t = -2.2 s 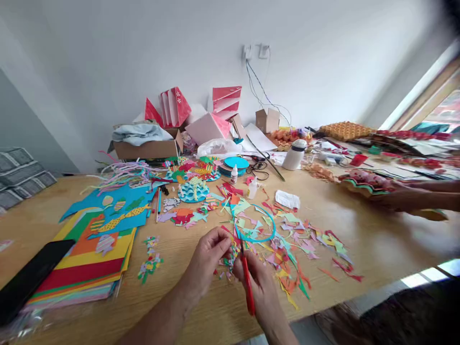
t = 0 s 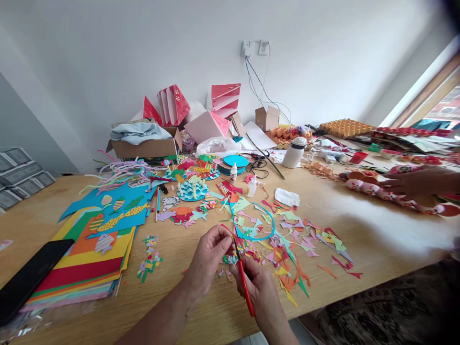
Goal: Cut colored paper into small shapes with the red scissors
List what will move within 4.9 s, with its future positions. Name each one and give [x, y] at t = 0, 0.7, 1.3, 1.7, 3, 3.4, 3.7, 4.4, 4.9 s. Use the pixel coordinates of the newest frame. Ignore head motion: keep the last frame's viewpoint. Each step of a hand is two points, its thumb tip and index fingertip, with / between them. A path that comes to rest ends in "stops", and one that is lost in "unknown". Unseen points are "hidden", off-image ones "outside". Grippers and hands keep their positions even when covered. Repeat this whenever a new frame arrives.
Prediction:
red-handled scissors: [244, 279] [244, 280] [245, 285] [245, 285] hidden [291, 297] [320, 306] [281, 266] [280, 261]
left hand: [234, 239]/[232, 243] [232, 236]/[229, 241] [233, 239]/[230, 243] [232, 240]/[229, 244] [151, 254]/[150, 259] [206, 263]/[207, 271] [239, 288]/[248, 292] [242, 293]/[252, 283] [222, 265]/[233, 261]

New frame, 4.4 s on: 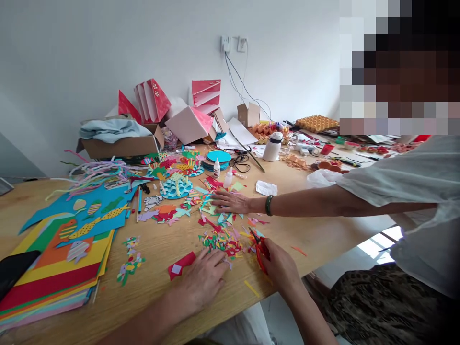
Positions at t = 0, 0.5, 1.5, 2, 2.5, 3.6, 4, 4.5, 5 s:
red-handled scissors: [259, 251] [257, 246] [244, 238] [285, 192] [248, 229] [237, 237] [233, 242] [248, 227] [311, 194]
small yellow paper scrap: hidden hidden [232, 236] [228, 238] [226, 229] [223, 228] [223, 234] [212, 230] [212, 234]
left hand: [223, 280]/[233, 270] [205, 257]/[215, 252] [232, 242]/[237, 237] [226, 241]/[231, 245] [222, 230]/[225, 232] [220, 221]/[227, 238] [224, 232]/[222, 237] [216, 233]/[212, 236] [212, 237]/[212, 242]
right hand: [261, 252]/[260, 253] [257, 246]/[258, 251] [231, 239]/[237, 238] [278, 185]/[275, 190] [232, 229]/[237, 231] [233, 233]/[231, 235] [232, 239]/[227, 237] [240, 221]/[242, 220] [289, 191]/[288, 199]

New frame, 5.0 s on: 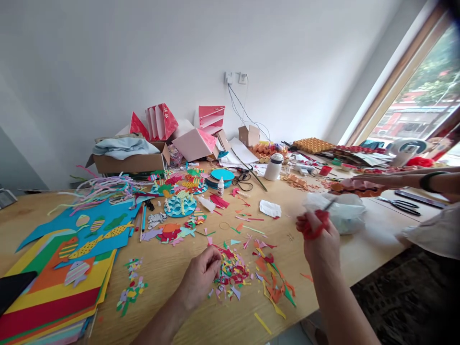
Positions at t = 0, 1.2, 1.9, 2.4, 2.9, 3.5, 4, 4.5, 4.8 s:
red-handled scissors: [318, 219] [240, 255] [233, 295] [233, 294] [236, 298] [236, 298] [275, 249] [238, 264] [242, 262]
right hand: [296, 216]/[296, 223] [225, 254]/[232, 254] [219, 283]/[224, 290] [219, 284]/[227, 295] [219, 287]/[233, 301] [219, 291]/[235, 304] [256, 243]/[259, 254] [227, 262]/[229, 265] [226, 262]/[230, 262]

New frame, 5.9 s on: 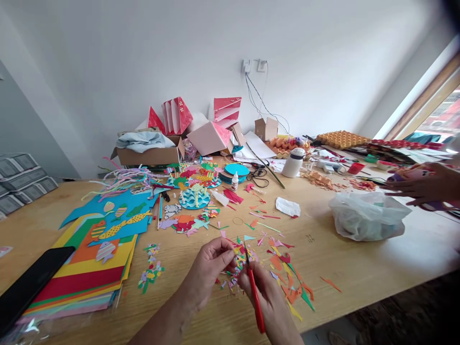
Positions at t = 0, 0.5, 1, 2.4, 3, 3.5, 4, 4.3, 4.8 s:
red-handled scissors: [254, 288] [247, 293] [249, 294] [250, 291] [252, 261] [251, 263] [253, 258] [252, 257] [256, 262]
small yellow paper scrap: [235, 250] [237, 252] [237, 253] [237, 252] [237, 256] [239, 259] [238, 253] [238, 254] [232, 253]
left hand: [238, 253]/[236, 258] [241, 254]/[237, 261] [241, 253]/[238, 259] [241, 254]/[239, 258] [237, 259]/[236, 260] [239, 263]/[237, 262] [236, 259]/[238, 262] [242, 259]/[239, 262] [236, 254]/[234, 260]
right hand: [240, 274]/[244, 282] [232, 280]/[237, 288] [234, 283]/[246, 297] [237, 283]/[248, 295] [237, 261]/[242, 259] [242, 261]/[243, 263] [244, 257]/[245, 260] [242, 259]/[244, 258] [243, 260]/[245, 264]

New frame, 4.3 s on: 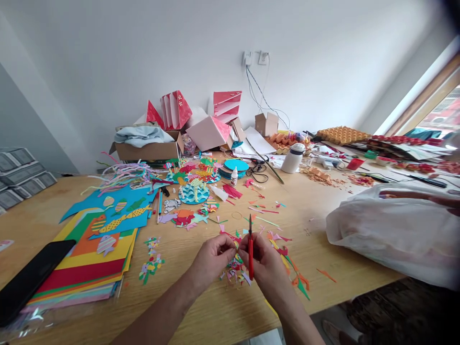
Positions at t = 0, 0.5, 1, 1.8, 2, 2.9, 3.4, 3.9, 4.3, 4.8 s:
red-handled scissors: [251, 249] [254, 254] [243, 281] [246, 283] [248, 284] [257, 276] [272, 287] [289, 298] [304, 307] [318, 301]
small yellow paper scrap: [236, 246] [231, 245] [232, 243] [233, 247] [233, 248] [225, 247] hidden hidden hidden hidden
left hand: [240, 252]/[238, 254] [235, 247]/[233, 252] [233, 243]/[234, 249] [237, 247]/[237, 253] [238, 248]/[237, 253] [229, 247]/[225, 250] [148, 253]/[152, 259] [152, 255]/[153, 264] [180, 260]/[182, 267] [197, 271]/[199, 280]
right hand: [241, 252]/[243, 250] [241, 252]/[244, 256] [234, 268]/[241, 276] [236, 272]/[246, 283] [238, 273]/[249, 285] [248, 265]/[253, 281] [260, 283]/[262, 283] unknown

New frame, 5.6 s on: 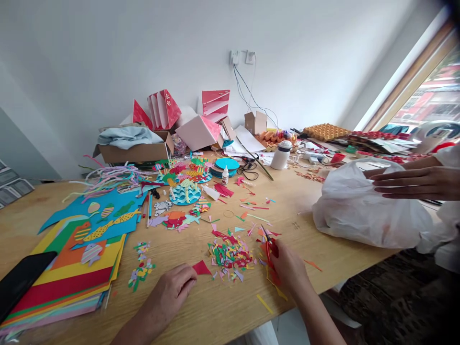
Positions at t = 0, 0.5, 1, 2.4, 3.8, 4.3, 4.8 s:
red-handled scissors: [270, 247] [270, 244] [271, 248] [277, 258] [273, 311] [268, 314] [265, 304]
yellow paper strip: hidden hidden hidden [258, 264] [247, 264] stops
left hand: [193, 279]/[196, 288] [195, 280]/[198, 289] [195, 280]/[198, 288] [251, 264]/[249, 271] [248, 264]/[246, 269] [246, 264]/[242, 265] [247, 264]/[241, 264]
right hand: [273, 251]/[272, 252] [273, 249]/[271, 246] [273, 252]/[272, 251] [265, 259]/[266, 261] [255, 295]/[267, 314] [252, 297]/[263, 312] [250, 290]/[262, 307]

